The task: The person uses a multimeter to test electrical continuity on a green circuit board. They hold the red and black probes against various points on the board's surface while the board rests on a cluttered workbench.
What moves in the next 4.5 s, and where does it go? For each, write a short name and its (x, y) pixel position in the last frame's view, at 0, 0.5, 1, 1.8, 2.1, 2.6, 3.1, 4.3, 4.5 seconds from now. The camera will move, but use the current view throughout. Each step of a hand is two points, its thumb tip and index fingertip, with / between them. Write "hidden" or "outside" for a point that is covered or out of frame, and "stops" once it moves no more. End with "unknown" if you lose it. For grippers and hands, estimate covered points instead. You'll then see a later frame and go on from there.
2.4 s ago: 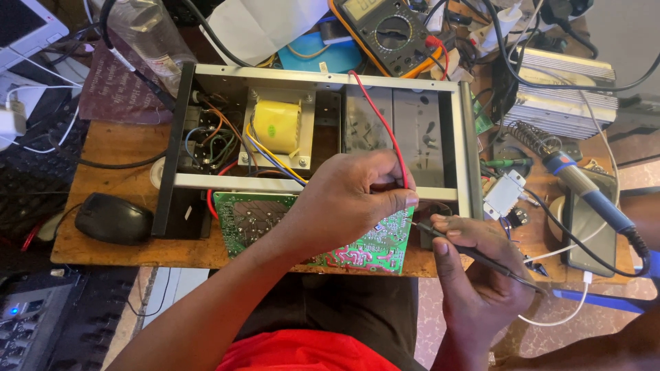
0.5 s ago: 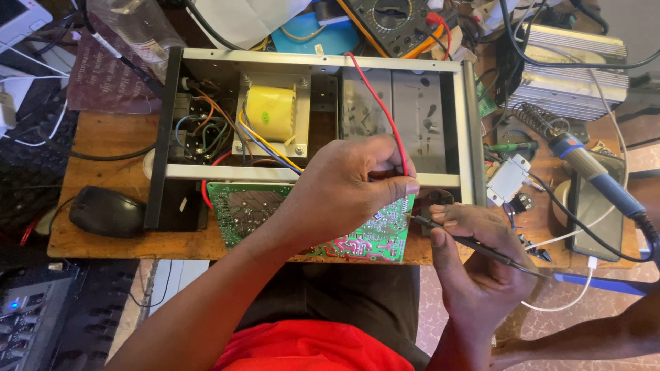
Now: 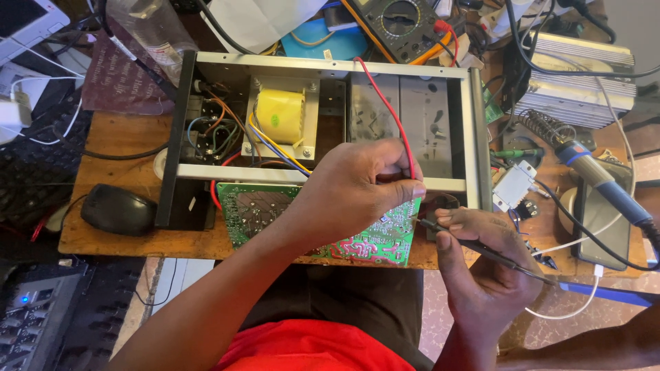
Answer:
green circuit board: (318, 224) (314, 225) (305, 250) (300, 235) (289, 237) (291, 226) (298, 230) (287, 226) (286, 225)
red multimeter probe: (393, 177) (385, 172) (288, 168) (197, 249) (201, 233) (208, 238) (301, 212) (297, 192) (296, 193)
black multimeter probe: (464, 241) (466, 297) (396, 266) (418, 247) (420, 247) (413, 236) (407, 241) (379, 219) (379, 217)
left hand: (422, 188)/(414, 189) (416, 190)/(404, 191) (320, 176)/(308, 178) (217, 238)/(222, 233) (223, 227)/(224, 215) (223, 234)/(225, 224) (314, 209)/(320, 203) (327, 190)/(313, 191) (324, 190)/(310, 195)
right hand: (442, 229)/(453, 231) (438, 296)/(434, 278) (391, 277)/(385, 263) (420, 233)/(422, 235) (427, 226)/(425, 238) (413, 217)/(410, 231) (411, 219)/(407, 237) (367, 214)/(375, 211) (366, 213)/(374, 210)

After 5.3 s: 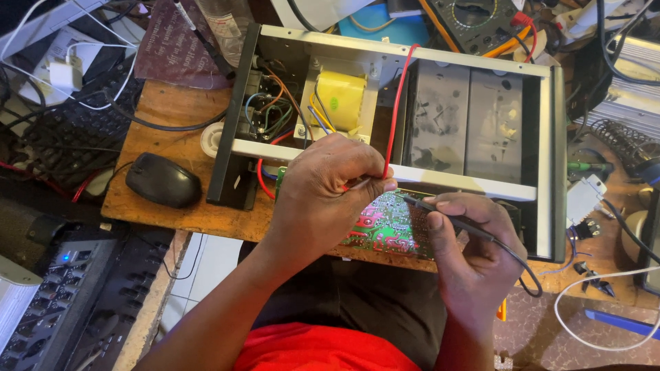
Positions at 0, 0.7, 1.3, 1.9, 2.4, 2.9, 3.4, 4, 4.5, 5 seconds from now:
black multimeter probe: (447, 217) (443, 217) (442, 217) (441, 217) (442, 219) (440, 237) (440, 233) (441, 233) (440, 230) (447, 233)
left hand: (396, 182)/(376, 189) (395, 181)/(374, 189) (393, 181)/(376, 187) (392, 179)/(374, 188) (392, 180)/(377, 185) (400, 193)/(386, 192) (390, 192)/(383, 192) (383, 194)/(377, 195) (378, 193)/(372, 196) (386, 191)/(377, 196)
right hand: (433, 212)/(445, 210) (431, 212)/(441, 210) (429, 213)/(440, 211) (428, 212)/(440, 210) (432, 215)/(442, 213) (428, 232)/(438, 231) (428, 227)/(437, 225) (429, 229)/(435, 225) (430, 228)/(436, 224) (436, 231)/(446, 228)

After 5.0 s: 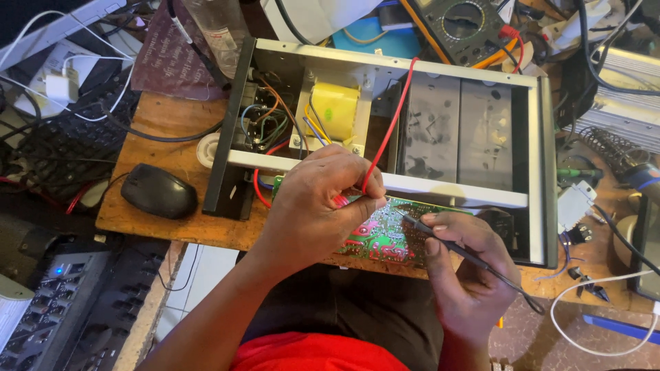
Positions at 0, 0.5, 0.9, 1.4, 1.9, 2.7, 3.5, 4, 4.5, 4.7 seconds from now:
red multimeter probe: (345, 200) (347, 201) (348, 199) (348, 197) (347, 198) (346, 198) (328, 173) (302, 134) (407, 33) (406, 39)
black multimeter probe: (441, 240) (440, 239) (439, 237) (438, 236) (438, 234) (447, 279) hidden hidden hidden hidden
left hand: (381, 199)/(372, 204) (376, 197)/(367, 205) (376, 195)/(365, 204) (379, 192)/(368, 202) (378, 192)/(365, 203) (378, 196)/(370, 202) (364, 175)/(365, 175) (339, 141)/(336, 140) (418, 39)/(396, 46) (412, 40)/(393, 50)
right hand: (431, 238)/(440, 234) (428, 234)/(436, 231) (428, 233)/(436, 231) (428, 233)/(435, 230) (429, 233)/(436, 230) (427, 273)/(431, 271) (410, 316)/(400, 295) (556, 311)/(521, 273) outside outside

